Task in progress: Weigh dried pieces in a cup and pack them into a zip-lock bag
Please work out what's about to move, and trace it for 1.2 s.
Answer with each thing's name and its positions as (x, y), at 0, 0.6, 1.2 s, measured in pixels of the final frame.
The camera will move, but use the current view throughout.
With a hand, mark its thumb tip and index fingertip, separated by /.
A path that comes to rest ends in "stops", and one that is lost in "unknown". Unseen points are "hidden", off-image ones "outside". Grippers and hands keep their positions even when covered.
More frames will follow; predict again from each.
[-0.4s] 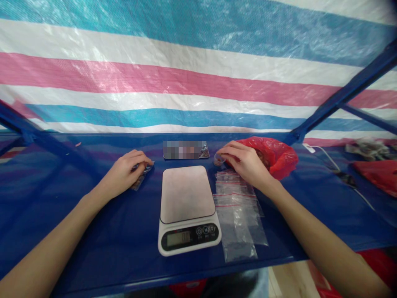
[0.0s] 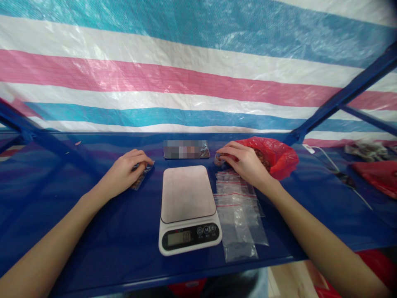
right hand: (223, 154)/(216, 156) (221, 155)/(218, 158) (251, 139)/(244, 141)

